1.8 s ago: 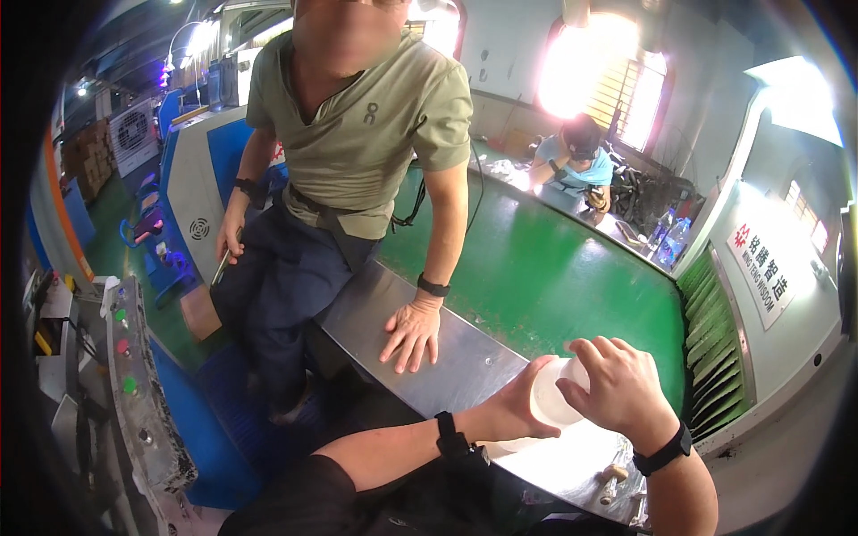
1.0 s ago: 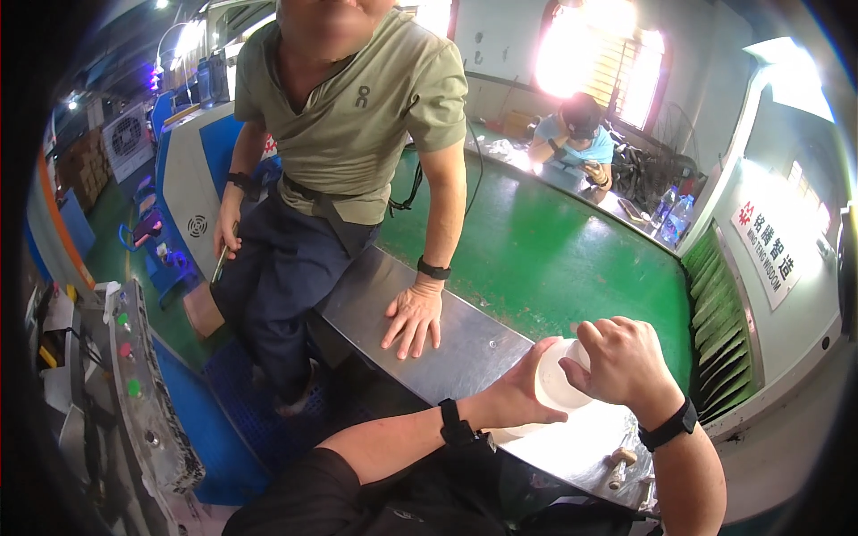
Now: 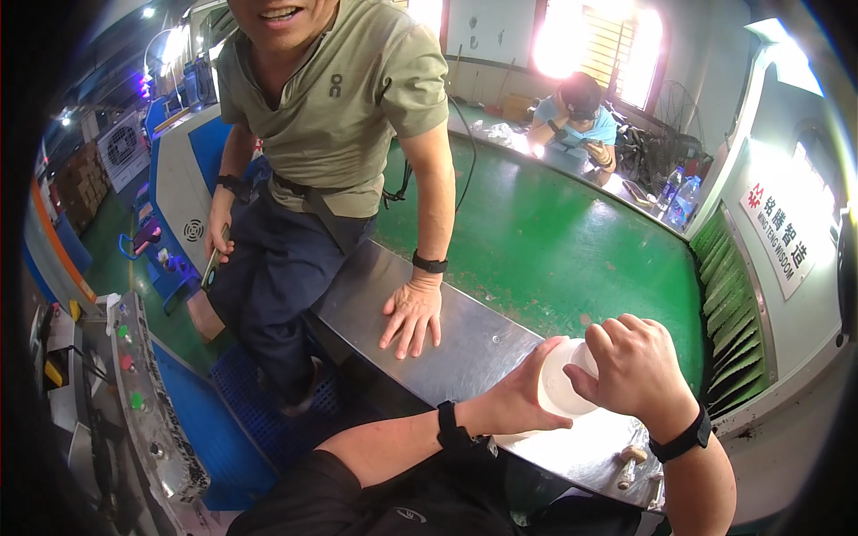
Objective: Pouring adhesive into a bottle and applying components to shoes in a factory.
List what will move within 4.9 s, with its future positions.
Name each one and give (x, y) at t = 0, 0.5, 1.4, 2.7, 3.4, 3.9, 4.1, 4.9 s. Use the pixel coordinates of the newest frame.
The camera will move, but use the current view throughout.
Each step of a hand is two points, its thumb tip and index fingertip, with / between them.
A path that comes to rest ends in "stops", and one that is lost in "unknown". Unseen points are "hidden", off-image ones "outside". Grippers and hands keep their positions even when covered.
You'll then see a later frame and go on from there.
white plastic bottle: (559, 385) (559, 385) (560, 385) (558, 384) (559, 387) (561, 390) (561, 389) (601, 222)
left hand: (566, 427)/(564, 336) (568, 424)/(567, 335) (568, 422)/(561, 332) (567, 419)/(558, 333) (564, 427)/(562, 338) (566, 427)/(559, 341) (559, 437)/(560, 348) (426, 333)/(424, 305)
right hand: (572, 366)/(601, 352) (571, 367)/(601, 350) (571, 350)/(602, 344) (561, 354)/(597, 342) (567, 369)/(603, 345) (569, 355)/(603, 344) (569, 374)/(606, 348) (612, 180)/(632, 183)

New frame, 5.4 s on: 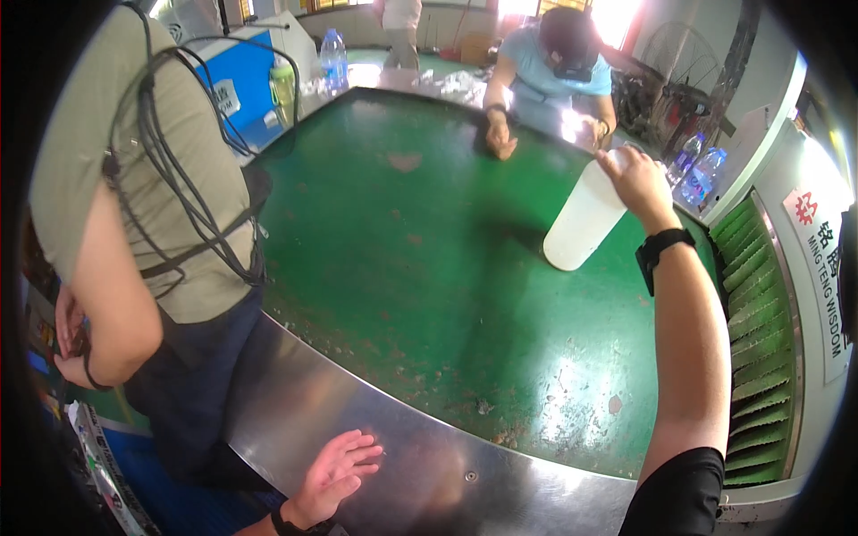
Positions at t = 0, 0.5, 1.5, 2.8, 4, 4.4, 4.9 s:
white plastic bottle: (589, 212) (543, 159) (435, 64) stops
left hand: (357, 482)/(357, 432) (360, 500)/(353, 458) (371, 507)/(356, 467) (364, 497)/(349, 454) (361, 496)/(353, 457) unknown
right hand: (597, 160)/(622, 148) (584, 84)/outside unknown

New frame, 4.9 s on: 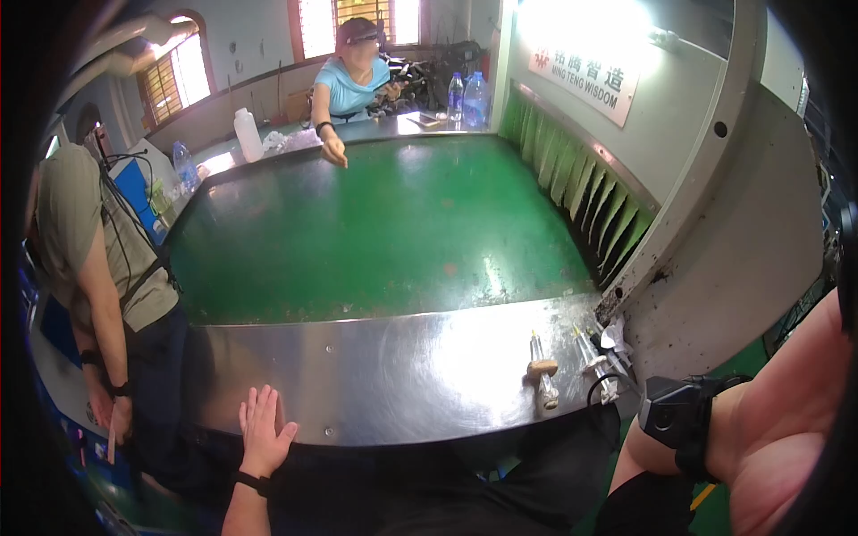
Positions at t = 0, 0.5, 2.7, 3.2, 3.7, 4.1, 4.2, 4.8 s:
left hand: (293, 429)/(272, 393) (282, 426)/(263, 392) (416, 486)/(406, 468) (413, 492)/(409, 485) (363, 493)/(365, 478) (320, 442)/(311, 405) (316, 421)/(301, 380) (329, 407)/(318, 373)

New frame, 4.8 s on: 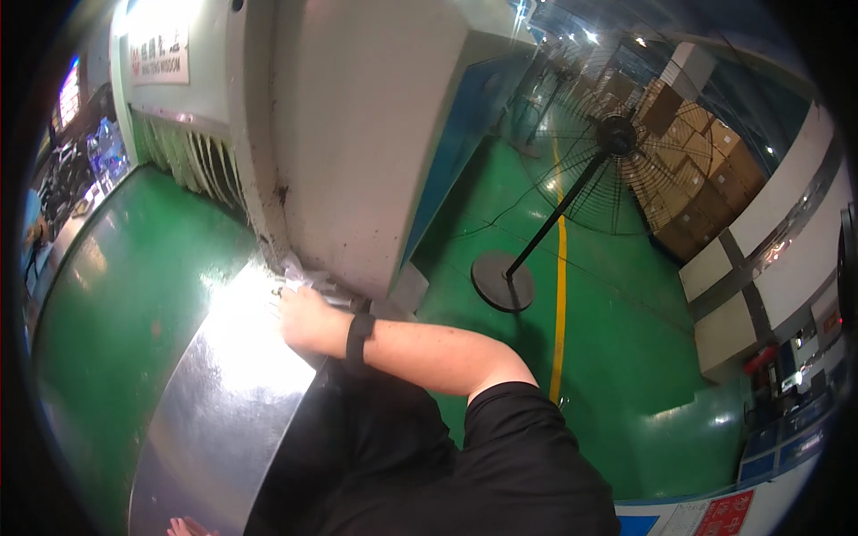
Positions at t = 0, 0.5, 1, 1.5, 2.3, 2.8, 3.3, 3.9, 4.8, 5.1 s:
tape-wrapped syringe with yellow tip: (305, 317) (305, 317) (305, 328) (310, 322) (237, 402) (276, 482) (282, 496) (271, 497) (242, 488) (281, 388)
left hand: (209, 533)/(179, 517) outside/(185, 525) outside/(185, 526) outside/(184, 524) (204, 532)/(175, 516) (226, 508)/(226, 479) (231, 507)/(242, 493) (210, 510)/(228, 498) (188, 511)/(187, 491) outside
right hand: (291, 332)/(294, 329) (288, 360)/(255, 340) (294, 345)/(264, 328) (303, 333)/(272, 321) (245, 417)/(222, 396) (282, 521)/(262, 518) outside outside outside/(213, 527) (329, 479)/(231, 425)

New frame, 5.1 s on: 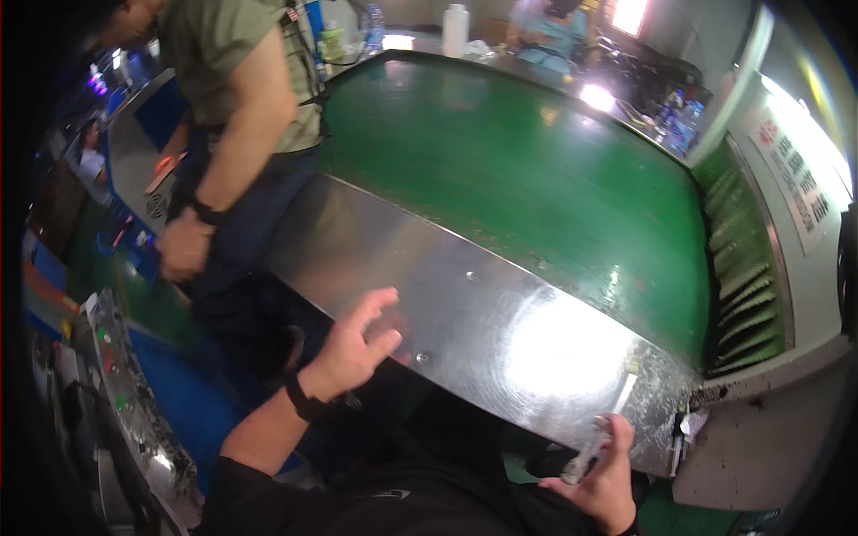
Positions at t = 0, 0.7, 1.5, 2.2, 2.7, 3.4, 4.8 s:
tape-wrapped syringe with yellow tip: (603, 426) (612, 410) (619, 438) (631, 434) (641, 457) (625, 441) (608, 419)
left hand: (392, 336)/(392, 300) (233, 316)/(238, 308) (323, 389)/(324, 388) (345, 392)/(336, 371) (414, 372)/(403, 318) unknown
right hand: (539, 489)/(613, 417) (551, 459)/(636, 391) (560, 482)/(642, 417) (572, 464)/(652, 425) (588, 477)/(670, 444) (573, 466)/(645, 427) (561, 449)/(622, 407)

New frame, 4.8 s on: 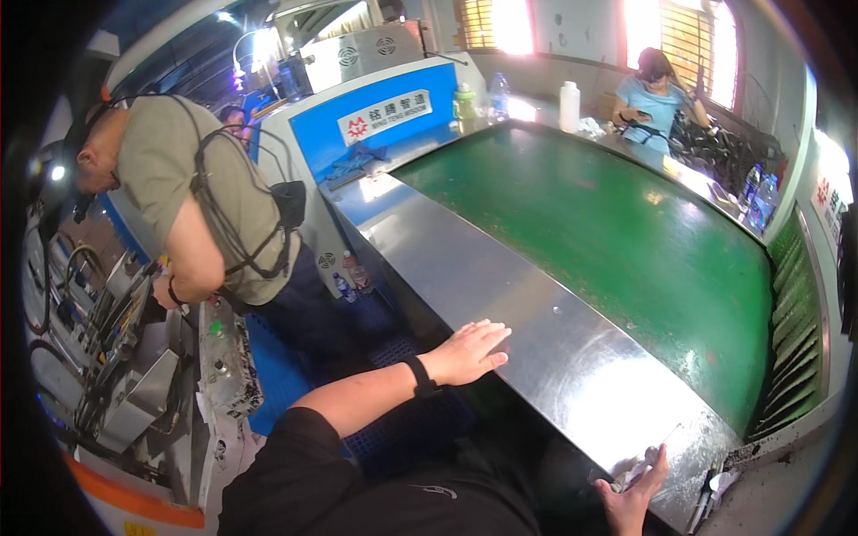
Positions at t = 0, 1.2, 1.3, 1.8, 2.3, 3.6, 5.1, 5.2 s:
tape-wrapped syringe with yellow tip: (645, 461) (635, 479) (640, 474) (648, 470) (628, 456) (670, 461) (688, 455) (689, 455)
left hand: (503, 358)/(506, 332) (577, 367)/(589, 371) (587, 375)/(595, 381) (623, 378)/(630, 380) (640, 359)/(639, 368) (456, 275)/(459, 275) (306, 282)/(302, 284) (313, 283)/(313, 286)
right hand: (595, 484)/(660, 452) (572, 500)/(649, 468) (576, 497)/(652, 465) (581, 488)/(662, 467) (549, 484)/(644, 448) (616, 484)/(689, 459) (643, 471)/(708, 448) (643, 471)/(708, 448)

